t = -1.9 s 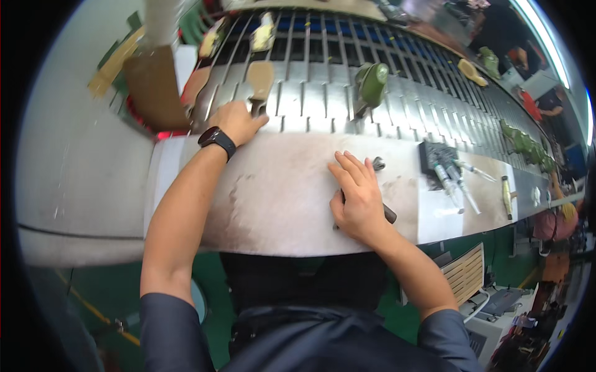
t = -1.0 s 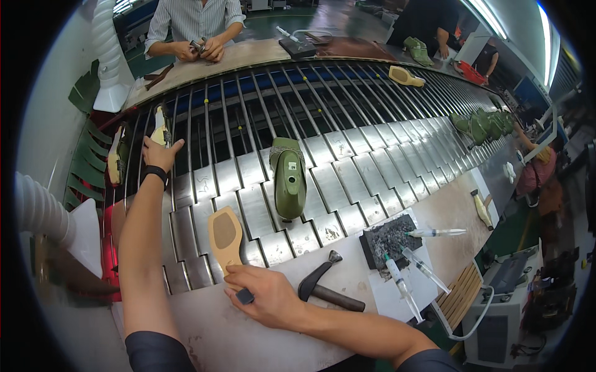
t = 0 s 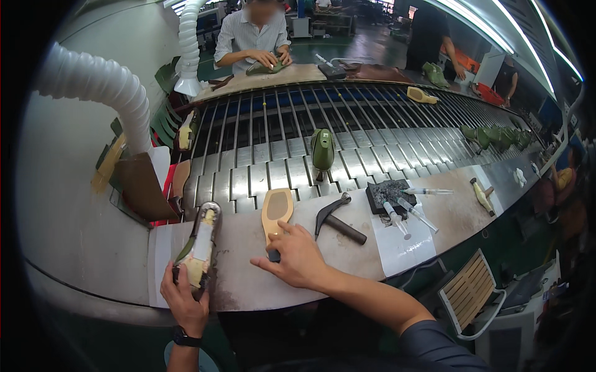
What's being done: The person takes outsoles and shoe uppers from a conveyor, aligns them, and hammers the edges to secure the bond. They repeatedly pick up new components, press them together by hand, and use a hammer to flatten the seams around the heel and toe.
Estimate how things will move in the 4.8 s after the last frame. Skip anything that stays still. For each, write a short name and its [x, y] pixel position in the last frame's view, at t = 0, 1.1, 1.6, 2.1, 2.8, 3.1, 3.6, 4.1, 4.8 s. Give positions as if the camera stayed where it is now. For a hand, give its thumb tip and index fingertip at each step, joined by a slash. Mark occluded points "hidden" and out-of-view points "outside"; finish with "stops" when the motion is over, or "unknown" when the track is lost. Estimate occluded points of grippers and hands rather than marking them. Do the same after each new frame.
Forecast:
tan outsole with high heel: [277, 219] [276, 224] [299, 292] [308, 305] [234, 309] [231, 311] [235, 301] [237, 315] [202, 336]
silver shoe upper on green last: [198, 249] [189, 257] [176, 258] [207, 289] [170, 302] [169, 303] [174, 298] [170, 300] [165, 304]
left hand: [201, 287]/[181, 263] [174, 274]/[164, 260] [161, 252]/[153, 220] [209, 254]/[212, 215] [210, 330]/[223, 250] [213, 330]/[222, 254] [207, 313]/[223, 244] [187, 288]/[230, 245] [152, 296]/[192, 273]
right hand: [259, 257]/[273, 245] [256, 257]/[271, 266] [328, 330]/[326, 310] [300, 321]/[290, 312] [249, 327]/[245, 324] [248, 330]/[242, 327] [249, 319]/[242, 323] [251, 322]/[250, 331] [215, 342]/[236, 356]

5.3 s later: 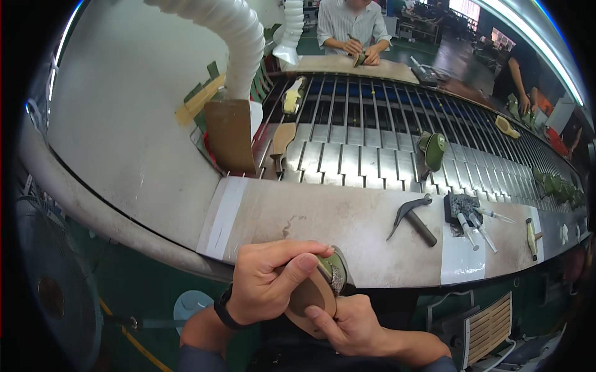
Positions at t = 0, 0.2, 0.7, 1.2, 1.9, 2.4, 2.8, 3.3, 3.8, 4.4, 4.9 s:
tan outsole with high heel: [310, 299] [309, 300] [339, 265] [368, 211] [323, 225] [296, 235] [334, 250] [353, 261] [338, 289] [335, 280] [336, 270]
silver shoe upper on green last: [332, 272] [334, 273] [340, 250] [344, 231] [336, 234] [329, 236] [337, 258] [344, 278] [321, 274] [318, 271] [319, 261]
left hand: [317, 261]/[323, 247] [310, 245]/[317, 246] [343, 183]/[363, 198] [355, 134]/[376, 142] [301, 150]/[342, 148] [267, 174]/[306, 165] [330, 190]/[374, 180] [281, 230]/[309, 222] [313, 224]/[348, 227] [310, 218]/[348, 228] [338, 199]/[349, 209]
right hand: [305, 308]/[317, 320] [302, 308]/[311, 317] [338, 275]/[331, 286] [377, 222]/[362, 234] [326, 250]/[318, 270] [316, 271]/[324, 285] [365, 248]/[383, 219] [412, 282]/[403, 265] [347, 267]/[342, 247] [341, 258]/[344, 245] [340, 235]/[341, 225]

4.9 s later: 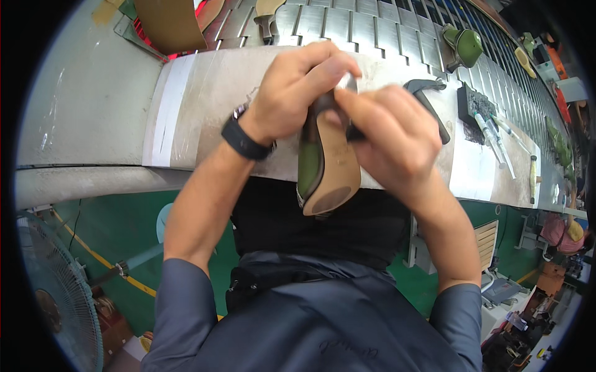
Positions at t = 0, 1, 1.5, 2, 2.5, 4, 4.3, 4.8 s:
tan outsole with high heel: [336, 163] [358, 146] [357, 150] [362, 146] [360, 149] [271, 135] [272, 142] [271, 145]
silver shoe upper on green last: [310, 149] [325, 142] [328, 143] [330, 141] [329, 142] [265, 107] [260, 121] [258, 119]
left hand: [340, 54]/[354, 75] [366, 50]/[371, 66] [366, 59]/[358, 69] [366, 48]/[357, 69] [370, 48]/[363, 67] [271, 164]/[254, 106] [269, 156]/[253, 100] [273, 146]/[251, 92]
right hand: [342, 110]/[346, 93] [353, 104]/[373, 111] [347, 113]/[376, 123] [355, 98]/[361, 87] [344, 123]/[355, 100] [288, 128]/[274, 81] [286, 133]/[269, 89] [292, 140]/[292, 125]

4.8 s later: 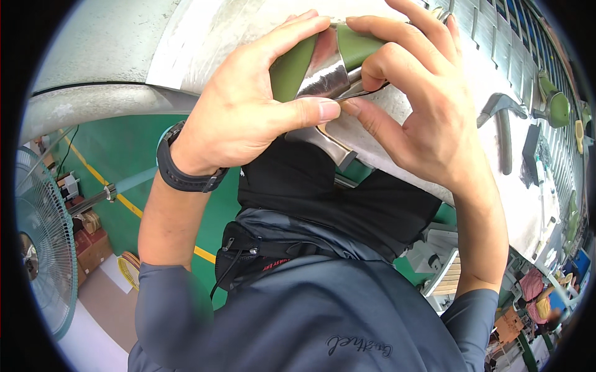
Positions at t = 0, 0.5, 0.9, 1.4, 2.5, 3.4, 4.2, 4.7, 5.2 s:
tan outsole with high heel: [343, 100] [351, 95] [344, 97] [345, 95] [384, 83] [414, 83] [427, 96] [430, 89] [431, 90]
silver shoe upper on green last: [335, 58] [347, 61] [350, 61] [353, 57] [376, 53] [395, 58] [401, 87] [415, 93] [408, 90]
cobbler's hammer: [503, 124] [503, 124] [503, 124] [503, 124] [503, 124] [501, 114] [496, 145] [516, 82] [484, 137]
left hand: [349, 105]/[332, 20] [320, 92]/[346, 32] [327, 92]/[344, 33] [324, 92]/[349, 38] [356, 88]/[367, 23] [409, 79]/outside [398, 115]/[440, 48] [392, 122]/[449, 52] [393, 121]/[441, 39]
right hand: [371, 104]/[386, 88] [371, 96]/[386, 80] [359, 94]/[373, 83] [355, 87]/[377, 77] [380, 93]/[388, 22] [502, 121]/[513, 99] [489, 128]/[475, 104] [489, 51]/[477, 52] [470, 121]/[461, 99]

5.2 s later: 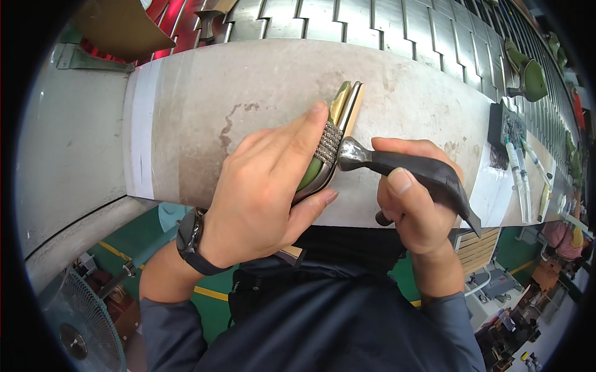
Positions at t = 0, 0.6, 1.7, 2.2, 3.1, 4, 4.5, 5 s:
tan outsole with high heel: [339, 153] [342, 153] [305, 196] [300, 198] [333, 161] [316, 122] [396, 219] [360, 289]
silver shoe upper on green last: [314, 166] [325, 166] [298, 160] [297, 159] [314, 154] [277, 125] [275, 205] [252, 221]
cobbler's hammer: [414, 172] [413, 207] [335, 265] [326, 273] [464, 194] [435, 105] outside outside
left hand: [318, 189]/[330, 98] [322, 188]/[335, 100] [294, 175]/[293, 126] [279, 165]/[284, 128] [331, 174]/[315, 92] [326, 145]/[293, 41] [391, 221]/[471, 123] [358, 256]/[415, 257]
right hand: [385, 173]/[377, 145] [374, 209]/[374, 159] [311, 244]/[308, 216] [302, 252]/[293, 231] [436, 188]/[435, 145] [403, 72]/[402, 95] [405, 351]/[452, 329] outside/[455, 304]

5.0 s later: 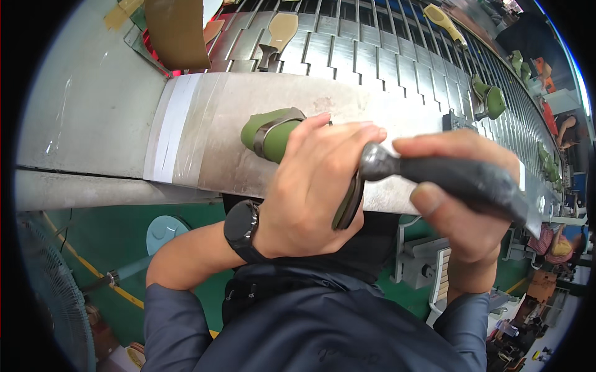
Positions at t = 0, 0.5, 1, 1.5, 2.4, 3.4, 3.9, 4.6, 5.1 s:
tan outsole with high heel: [355, 195] [309, 169] [308, 167] [305, 160] [302, 158] [304, 179] [305, 209] [309, 178] [309, 180]
silver shoe upper on green last: [287, 141] [276, 150] [275, 151] [273, 157] [275, 158] [279, 156] [282, 154] [283, 161] [284, 160]
cobbler's hammer: [452, 179] [365, 218] [362, 212] [408, 247] [377, 157] stops
left hand: [349, 188]/[376, 131] [313, 211]/[284, 172] [311, 213]/[294, 178] [307, 246]/[277, 199] [282, 217]/[283, 204] [277, 214]/[281, 207] [282, 210]/[288, 202] [280, 207]/[275, 168] [285, 208]/[275, 166]
right hand: [418, 206]/[405, 142] [336, 215]/[330, 200] [338, 209]/[328, 196] [373, 231]/[378, 202] [321, 210]/[302, 191] [319, 210]/[307, 196] [317, 212]/[308, 196] stops

